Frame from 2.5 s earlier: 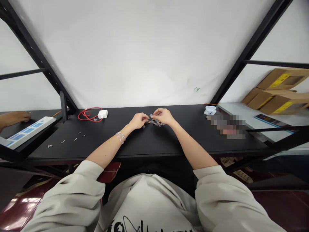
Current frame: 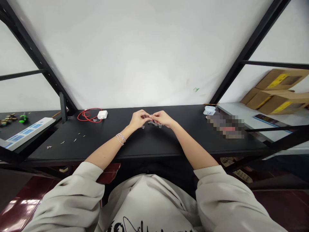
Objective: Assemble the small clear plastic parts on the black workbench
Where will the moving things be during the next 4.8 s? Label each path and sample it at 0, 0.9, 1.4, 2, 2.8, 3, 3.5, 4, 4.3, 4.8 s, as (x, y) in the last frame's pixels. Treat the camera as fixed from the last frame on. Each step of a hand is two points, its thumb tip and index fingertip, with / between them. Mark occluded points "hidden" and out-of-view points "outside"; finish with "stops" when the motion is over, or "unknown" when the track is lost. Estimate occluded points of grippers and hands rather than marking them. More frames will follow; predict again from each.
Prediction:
small gray plastic assembly: (151, 117) (151, 117) (151, 116) (152, 116) (152, 116) (152, 117) (155, 116) (159, 117) (157, 116) (153, 116)
left hand: (153, 118)/(151, 117) (152, 119)/(150, 118) (152, 121)/(149, 119) (150, 121)/(151, 116) (152, 123)/(154, 119) (152, 124)/(154, 119) (152, 124)/(154, 118) (152, 124)/(154, 122) (149, 123)/(152, 122) (147, 121)/(150, 120)
right hand: (148, 116)/(152, 121) (148, 117)/(151, 121) (148, 119)/(151, 122) (155, 113)/(153, 114) (154, 114)/(153, 115) (154, 114)/(153, 115) (155, 114)/(154, 114) (162, 117)/(160, 114) (152, 117)/(151, 113) (151, 117)/(148, 117)

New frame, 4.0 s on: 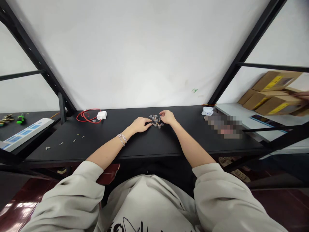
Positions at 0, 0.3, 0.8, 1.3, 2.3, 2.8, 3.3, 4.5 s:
small gray plastic assembly: (158, 117) (156, 117) (153, 117) (148, 116) (148, 118) (149, 118) (149, 118) (154, 118)
left hand: (151, 124)/(154, 122) (148, 123)/(152, 123) (147, 121)/(150, 120) (146, 115)/(148, 114) (150, 119)/(147, 119) (147, 117)/(147, 117) (150, 119)/(150, 117) (152, 128)/(151, 117)
right hand: (161, 117)/(159, 115) (151, 117)/(150, 114) (151, 118)/(147, 118) (149, 117)/(151, 117) (149, 119)/(148, 119) (148, 121)/(147, 120) (148, 122)/(149, 120) (151, 120)/(151, 117)

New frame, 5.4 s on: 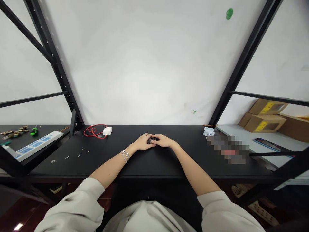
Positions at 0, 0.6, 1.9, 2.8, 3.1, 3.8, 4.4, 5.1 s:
left hand: (155, 145)/(154, 137) (154, 145)/(154, 137) (153, 146)/(154, 137) (154, 146)/(153, 138) (152, 140)/(154, 139) (151, 135)/(151, 137) stops
right hand: (152, 142)/(148, 138) (152, 143)/(148, 137) (156, 140)/(151, 140) (156, 141)/(152, 138) (154, 137)/(152, 136) (152, 139)/(151, 134) (153, 139)/(151, 135) (154, 133)/(153, 135)

